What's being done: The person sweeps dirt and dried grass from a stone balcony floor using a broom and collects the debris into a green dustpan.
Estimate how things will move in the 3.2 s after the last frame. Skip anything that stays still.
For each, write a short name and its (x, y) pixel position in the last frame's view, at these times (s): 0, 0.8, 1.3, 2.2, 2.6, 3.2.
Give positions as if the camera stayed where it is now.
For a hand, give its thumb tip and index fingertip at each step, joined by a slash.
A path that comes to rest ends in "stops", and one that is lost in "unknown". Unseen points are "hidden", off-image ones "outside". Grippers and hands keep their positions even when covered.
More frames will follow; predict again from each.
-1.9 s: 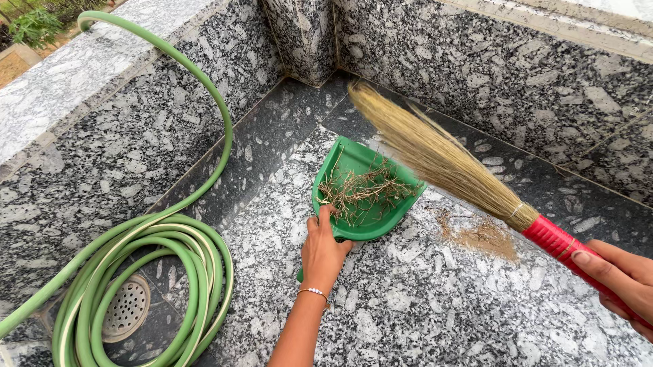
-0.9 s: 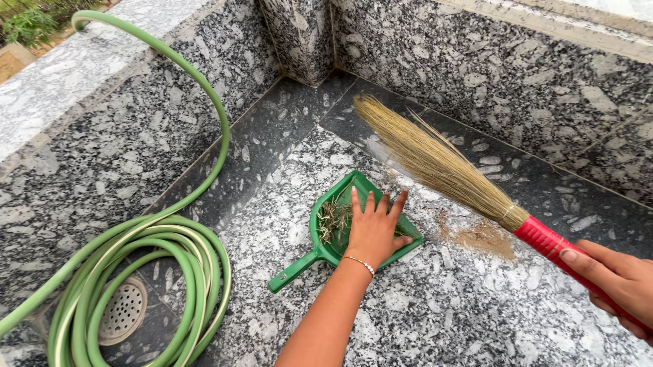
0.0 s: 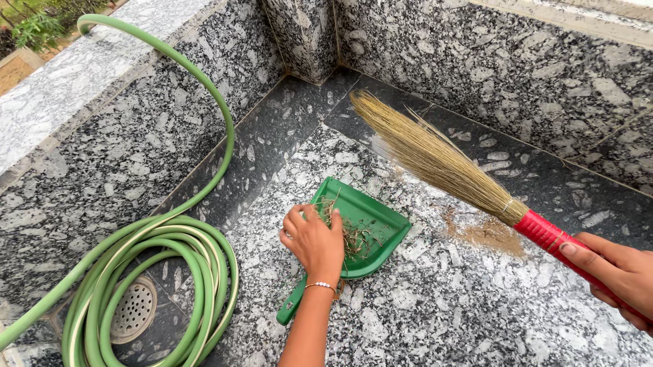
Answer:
green plastic dustpan: (357, 229) (360, 227) (354, 225) (350, 213) (349, 213) (283, 255)
grass broom with red handle: (477, 187) (474, 193) (517, 172) (454, 205) (460, 194) (377, 198)
clump of dried grass: (345, 232) (349, 240) (344, 237) (342, 224) (339, 227) (277, 272)
left hand: (337, 213)/(311, 208) (339, 232)/(302, 227) (332, 227)/(294, 217) (330, 216)/(293, 206) (328, 217)/(289, 209) (261, 264)/(216, 265)
right hand: (566, 246)/(566, 255) (564, 251)/(566, 265) (589, 226)/(602, 239) (539, 249)/(550, 254) (546, 244)/(550, 255) (458, 231)/(467, 229)

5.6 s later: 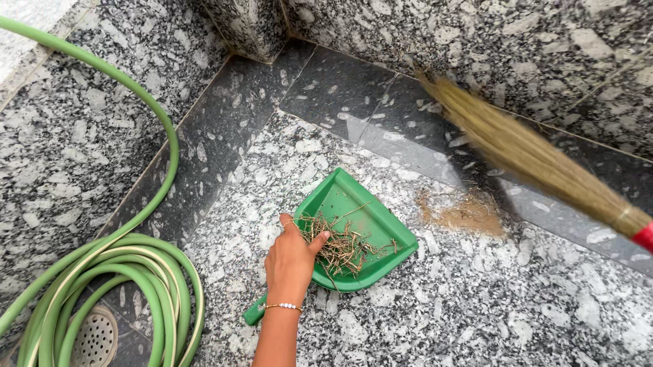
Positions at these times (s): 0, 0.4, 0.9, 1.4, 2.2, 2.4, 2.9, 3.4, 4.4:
green plastic dustpan: (352, 230) (363, 233) (362, 230) (343, 234) (319, 191) (310, 190) (270, 239) (274, 243) (276, 241)
grass broom with red handle: (569, 180) (516, 236) (451, 227) (424, 245) (458, 165) (463, 169) (471, 159) (386, 207) (365, 202)
clump of dried grass: (341, 248) (352, 249) (357, 244) (344, 241) (306, 205) (297, 203) (261, 251) stops
left hand: (328, 234)/(284, 221) (339, 235)/(301, 222) (344, 232)/(305, 220) (329, 233)/(291, 225) (295, 206)/(264, 207) (287, 205)/(256, 206) (245, 250)/(199, 244) (250, 252)/(211, 248) (251, 249)/(211, 246)
right hand: (604, 287)/(610, 264) (576, 328)/(581, 311) (549, 316)/(547, 298) (526, 313)/(521, 295) (555, 254)/(546, 237) (557, 259)/(549, 244) (547, 227)/(554, 217) (464, 261)/(467, 250) (451, 258)/(450, 253)

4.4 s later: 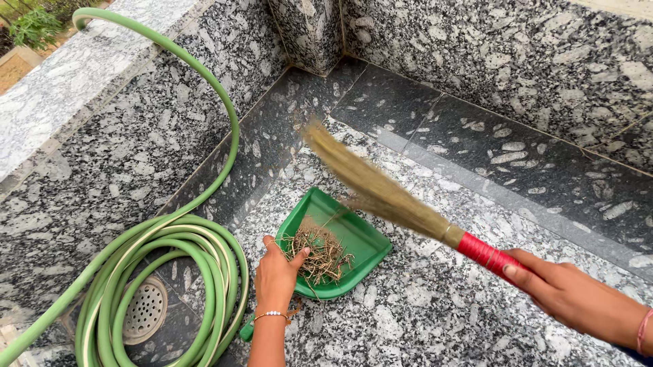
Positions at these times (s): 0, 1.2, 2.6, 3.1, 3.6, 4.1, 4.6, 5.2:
green plastic dustpan: (331, 245) (410, 278) (396, 272) (389, 272) (365, 277) (341, 291) (310, 284) (309, 273)
grass broom with red handle: (418, 214) (580, 246) (481, 262) (506, 238) (497, 221) (417, 291) (390, 217) (389, 174)
clump of dried grass: (318, 256) (397, 287) (385, 285) (377, 285) (355, 289) (336, 299) (301, 298) (303, 288)
left hand: (308, 250)/(272, 244) (383, 280)/(346, 267) (369, 278)/(337, 274) (362, 278)/(329, 272) (339, 283)/(306, 278) (323, 292)/(289, 292) (287, 298)/(249, 300) (289, 288)/(257, 292)
right hand: (508, 270)/(504, 268) outside (589, 348)/(577, 324) (594, 337)/(588, 316) (597, 314)/(583, 287) (522, 352)/(517, 342) (468, 251)/(467, 239) (488, 208)/(484, 191)

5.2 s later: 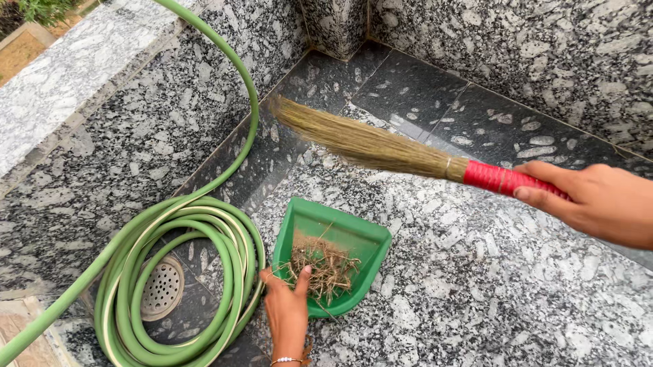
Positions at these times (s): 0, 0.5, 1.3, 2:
green plastic dustpan: (329, 255) (375, 205) (370, 203) (316, 159)
grass broom with red handle: (416, 158) (491, 108) (489, 136) (462, 132)
clump of dried grass: (322, 269) (363, 219) (362, 217) (313, 174)
left hand: (309, 269)/(277, 271) (352, 220)/(317, 218) (350, 216)/(314, 218) (296, 163)/(255, 174)
right hand: (524, 196)/(519, 179) (594, 178)/(583, 167) (585, 200)/(586, 184) (556, 189)/(562, 175)

